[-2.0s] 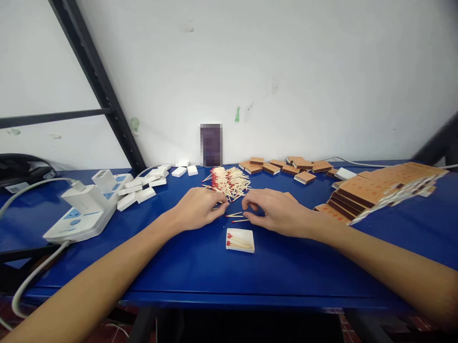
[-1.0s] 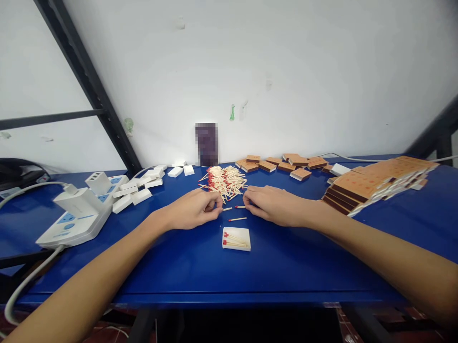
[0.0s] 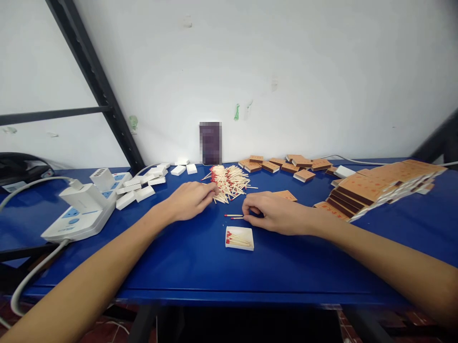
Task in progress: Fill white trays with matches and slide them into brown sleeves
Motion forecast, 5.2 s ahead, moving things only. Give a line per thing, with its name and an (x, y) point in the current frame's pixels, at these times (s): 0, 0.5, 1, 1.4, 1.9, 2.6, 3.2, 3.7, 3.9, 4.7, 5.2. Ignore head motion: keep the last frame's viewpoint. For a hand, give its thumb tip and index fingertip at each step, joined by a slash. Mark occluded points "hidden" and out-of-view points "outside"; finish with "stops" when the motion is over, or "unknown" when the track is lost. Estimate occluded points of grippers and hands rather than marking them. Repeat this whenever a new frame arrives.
red-tipped match: hidden hidden hidden hidden hidden (233, 212) (234, 233) hidden hidden hidden hidden
red-tipped match: hidden hidden hidden hidden hidden hidden hidden (231, 207) (235, 212) (241, 198) (238, 221)
left hand: (215, 194)/(216, 198) (213, 198)/(215, 200) (213, 195)/(212, 198) (210, 193)/(212, 195) (213, 195)/(212, 198) (225, 213)/(226, 215) (211, 199)/(212, 201) (227, 206)/(224, 209) (231, 209)/(229, 211) (237, 197)/(231, 205) (203, 182)/(203, 184)
right hand: (247, 217)/(251, 220) (241, 214)/(245, 218) (244, 211)/(248, 217) (244, 216)/(248, 220) (244, 232)/(250, 234) (238, 212)/(242, 216) (241, 233)/(246, 236) (238, 212)/(238, 208) (239, 213)/(244, 219) (239, 201)/(242, 197) (241, 226)/(241, 228)

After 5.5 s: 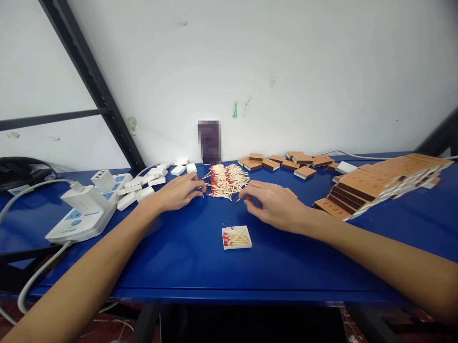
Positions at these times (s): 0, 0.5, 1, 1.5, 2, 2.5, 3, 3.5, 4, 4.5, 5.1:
white matchbox tray: (236, 237) (236, 237) (236, 237) (235, 230) (236, 226) (236, 238) (241, 236) (239, 235) stops
left hand: (202, 192)/(203, 194) (236, 235)/(235, 236) (237, 258)/(223, 232) (227, 204)/(208, 214) (224, 202)/(211, 212) (221, 201)/(211, 209) (213, 197)/(206, 203) (214, 197)/(207, 203) (208, 194)/(209, 195) (212, 195)/(217, 187) (216, 191)/(220, 189)
right hand: (249, 201)/(242, 202) (247, 199)/(250, 201) (240, 235)/(243, 234) (242, 237)/(235, 227) (245, 238)/(236, 228) (247, 245)/(235, 234) (254, 244)/(239, 238) (251, 243)/(247, 242) (241, 236)/(240, 231) (229, 198)/(230, 196) (237, 206)/(240, 209)

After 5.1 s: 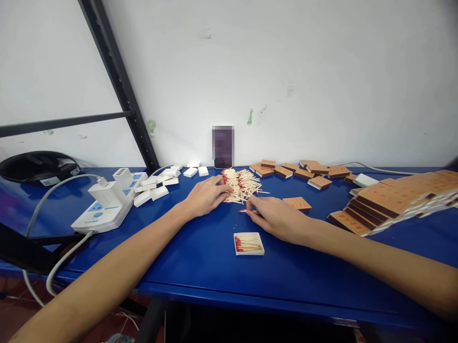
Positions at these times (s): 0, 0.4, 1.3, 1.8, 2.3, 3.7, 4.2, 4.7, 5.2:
left hand: (227, 194)/(231, 193) (227, 191)/(226, 192) (233, 212)/(235, 210) (238, 211)/(234, 213) (238, 206)/(234, 210) (232, 212)/(233, 213) (228, 208)/(234, 210) (232, 208)/(239, 211) (235, 215)/(239, 215)
right hand: (248, 211)/(251, 214) (251, 216)/(253, 219) (255, 219)/(254, 220) (257, 218)/(259, 224) (258, 216)/(258, 218) (254, 216)/(255, 217) (253, 220)/(252, 222) (253, 216)/(247, 212) (253, 216)/(249, 217)

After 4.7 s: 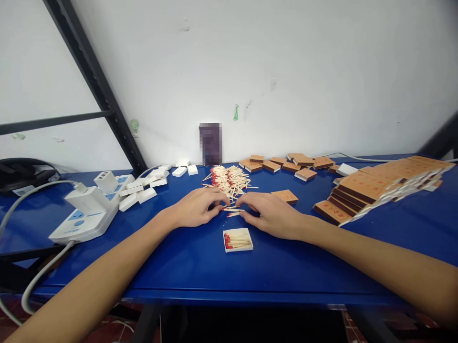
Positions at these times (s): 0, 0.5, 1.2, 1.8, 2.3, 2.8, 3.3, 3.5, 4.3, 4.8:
small bunch of matches: (232, 212) (233, 212) (233, 213) (233, 212) (233, 213) (234, 214) (237, 236) (236, 236) hidden hidden
left hand: (221, 206)/(229, 208) (224, 213)/(229, 213) (228, 215)/(228, 214) (227, 214)/(225, 215) (232, 215)/(224, 216) (233, 216)/(225, 217) (236, 239)/(232, 237) (224, 222)/(221, 226) (226, 209)/(223, 211) (220, 203)/(220, 202)
right hand: (242, 212)/(237, 208) (242, 213)/(239, 214) (241, 216)/(239, 212) (239, 214)/(240, 214) (239, 215)/(242, 218) (239, 215)/(242, 218) (246, 242)/(254, 243) (248, 239)/(251, 240) (246, 236)/(250, 239) (244, 238)/(240, 239)

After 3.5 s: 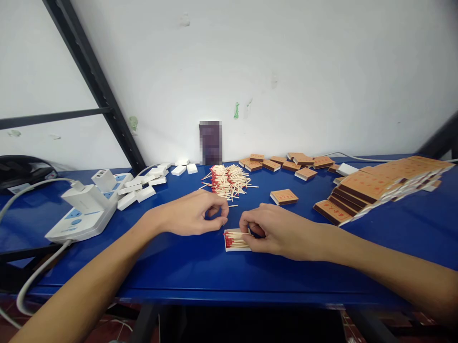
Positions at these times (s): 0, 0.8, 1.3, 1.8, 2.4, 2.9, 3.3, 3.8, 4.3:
white matchbox tray: (238, 240) (239, 242) (238, 241) (245, 240) stops
red-tipped match: (233, 206) (233, 206) (233, 206) (233, 206) (226, 209) (246, 229) hidden hidden hidden
left hand: (224, 222)/(221, 225) (225, 208)/(222, 210) (220, 202)/(220, 201) (220, 202)/(220, 203) (219, 209)/(216, 211) (239, 231)/(236, 233) (240, 242)/(223, 223) (246, 241)/(225, 227) (245, 238)/(224, 227)
right hand: (248, 238)/(251, 240) (246, 236)/(250, 239) (244, 238)/(240, 238) (240, 251)/(240, 243) (241, 238)/(245, 243) (261, 215)/(267, 221) (248, 229)/(254, 229) (245, 226)/(244, 227) (248, 221)/(242, 225)

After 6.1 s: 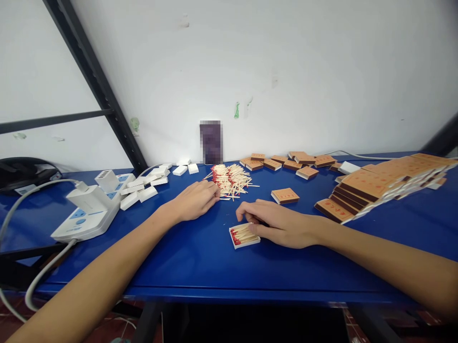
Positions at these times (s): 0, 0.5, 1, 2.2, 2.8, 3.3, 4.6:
red-tipped match: (225, 199) (249, 221) hidden hidden hidden hidden hidden
red-tipped match: hidden hidden hidden (237, 202) (242, 230) hidden hidden
red-tipped match: hidden hidden hidden (221, 199) (232, 204) (241, 217) hidden
left hand: (218, 198)/(215, 201) (238, 225)/(233, 229) (222, 206)/(218, 211) (216, 197)/(211, 201) (229, 208)/(221, 215) (237, 223)/(230, 228) (226, 219)/(231, 220)
right hand: (249, 225)/(243, 227) (252, 209)/(253, 213) (248, 227)/(251, 227) (244, 202)/(249, 207) (250, 228)/(256, 231) (243, 221)/(250, 227) (240, 206)/(242, 209)

